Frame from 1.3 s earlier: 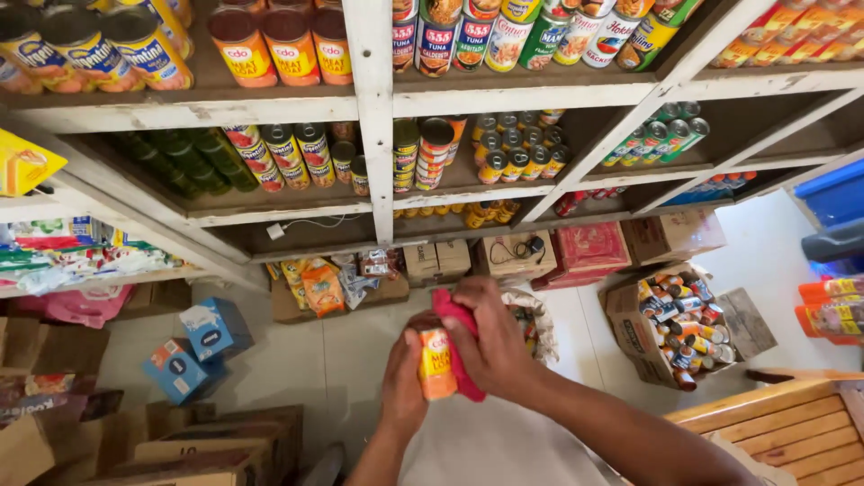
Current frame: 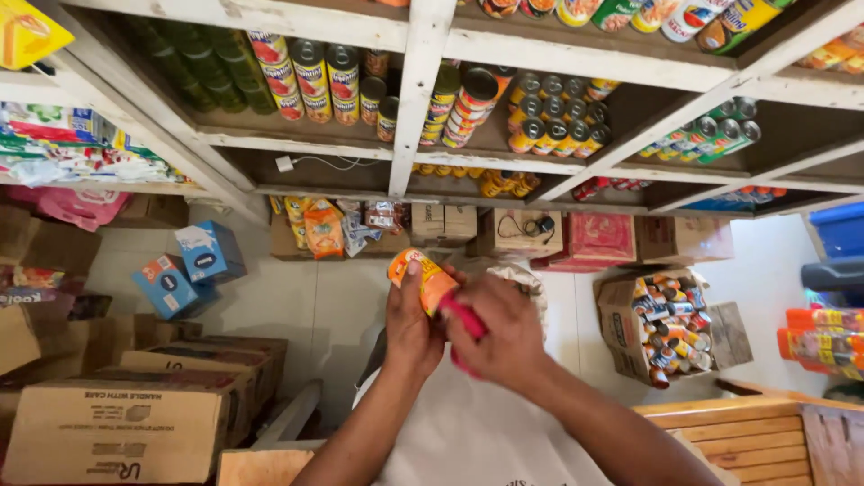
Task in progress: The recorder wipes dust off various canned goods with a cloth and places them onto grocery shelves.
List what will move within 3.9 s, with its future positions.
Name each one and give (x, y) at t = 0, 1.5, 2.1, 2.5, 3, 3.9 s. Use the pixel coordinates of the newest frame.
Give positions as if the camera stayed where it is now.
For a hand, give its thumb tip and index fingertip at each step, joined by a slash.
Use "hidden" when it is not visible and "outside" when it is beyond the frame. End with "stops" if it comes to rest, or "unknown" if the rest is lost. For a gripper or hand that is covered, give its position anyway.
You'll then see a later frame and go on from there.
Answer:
orange CDO meat loaf can: (424, 281) (419, 295) (415, 298) (417, 296) (431, 301) (429, 302)
red cloth: (463, 328) (467, 330) (472, 333) (473, 334) (464, 364) (481, 347)
left hand: (409, 267)/(427, 266) (403, 279)/(420, 271) (399, 283)/(415, 274) (399, 279)/(422, 273) (407, 286)/(432, 282) (427, 286)/(426, 270)
right hand: (448, 315)/(459, 307) (459, 331)/(459, 321) (460, 322)/(460, 311) (462, 322)/(461, 314) (452, 344)/(454, 332) (470, 329)/(469, 318)

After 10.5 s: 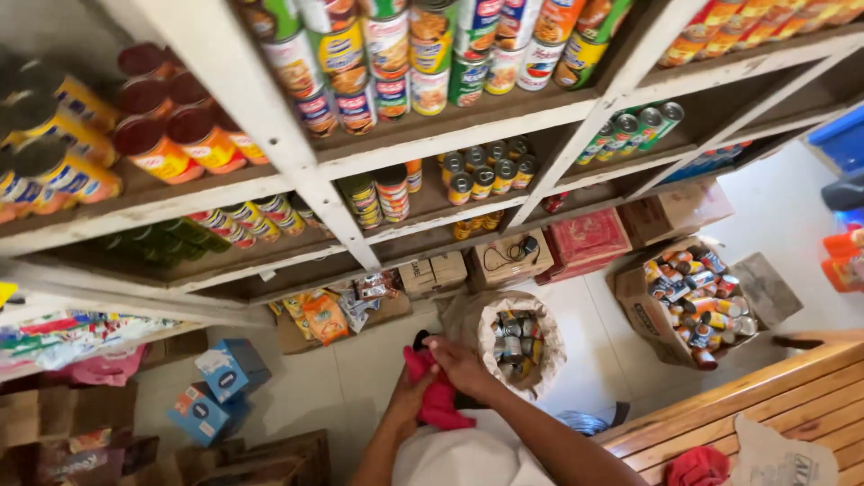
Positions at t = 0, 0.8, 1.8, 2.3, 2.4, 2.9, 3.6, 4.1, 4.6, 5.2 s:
red cloth: (435, 392) (384, 409) (386, 419) (384, 413) (383, 417) (388, 414) (388, 420) stops
yellow Mega can: hidden hidden (486, 307) (468, 318) (476, 310) (517, 154) hidden hidden hidden hidden
left hand: (435, 365)/(425, 348) (381, 393)/(373, 388) (381, 403)/(375, 395) (380, 397)/(376, 393) (380, 399)/(378, 395) (383, 397)/(379, 397) (384, 405)/(376, 405) (382, 407)/(376, 405) (378, 409)/(371, 404) (381, 412)/(373, 415)
right hand: (434, 345)/(429, 342) (399, 166)/(403, 158) (512, 259)/(465, 268) (462, 295)/(456, 291) (463, 292)/(467, 279) (515, 158)/(519, 140) (536, 135)/(534, 128) (536, 135)/(534, 128) (540, 136)/(538, 129) (409, 176)/(409, 156)

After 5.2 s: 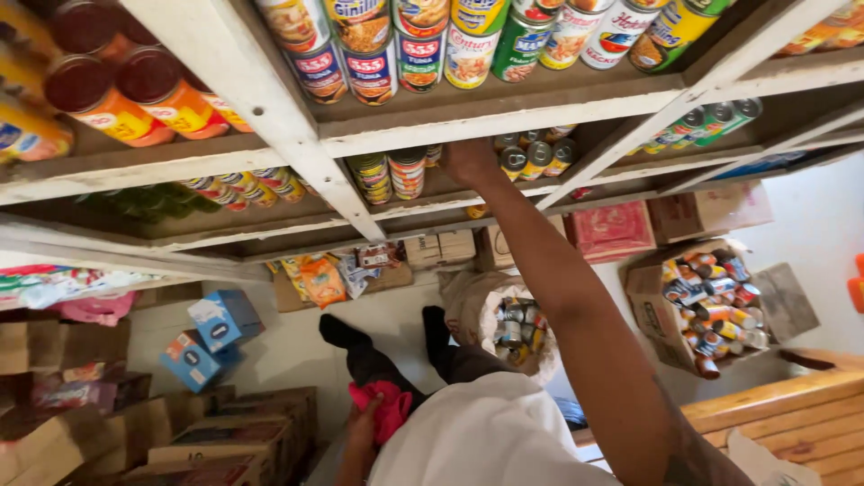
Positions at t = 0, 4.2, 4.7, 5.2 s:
right hand: (439, 154)/(441, 132) (291, 297)/(295, 284) unknown

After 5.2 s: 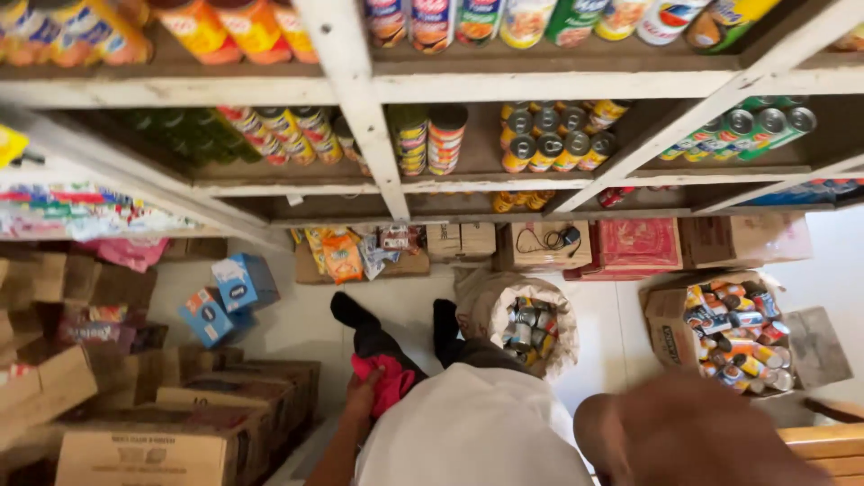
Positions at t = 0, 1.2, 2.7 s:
stack of red-and-white cans: (445, 138) (448, 141) (473, 130)

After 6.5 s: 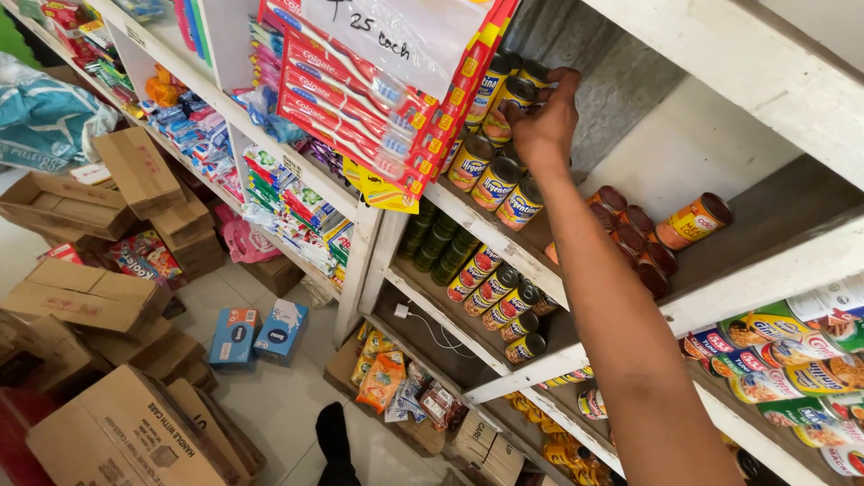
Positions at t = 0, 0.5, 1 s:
right hand: (509, 104)/(550, 77) (518, 110)/(565, 85) (536, 424)/(535, 424)

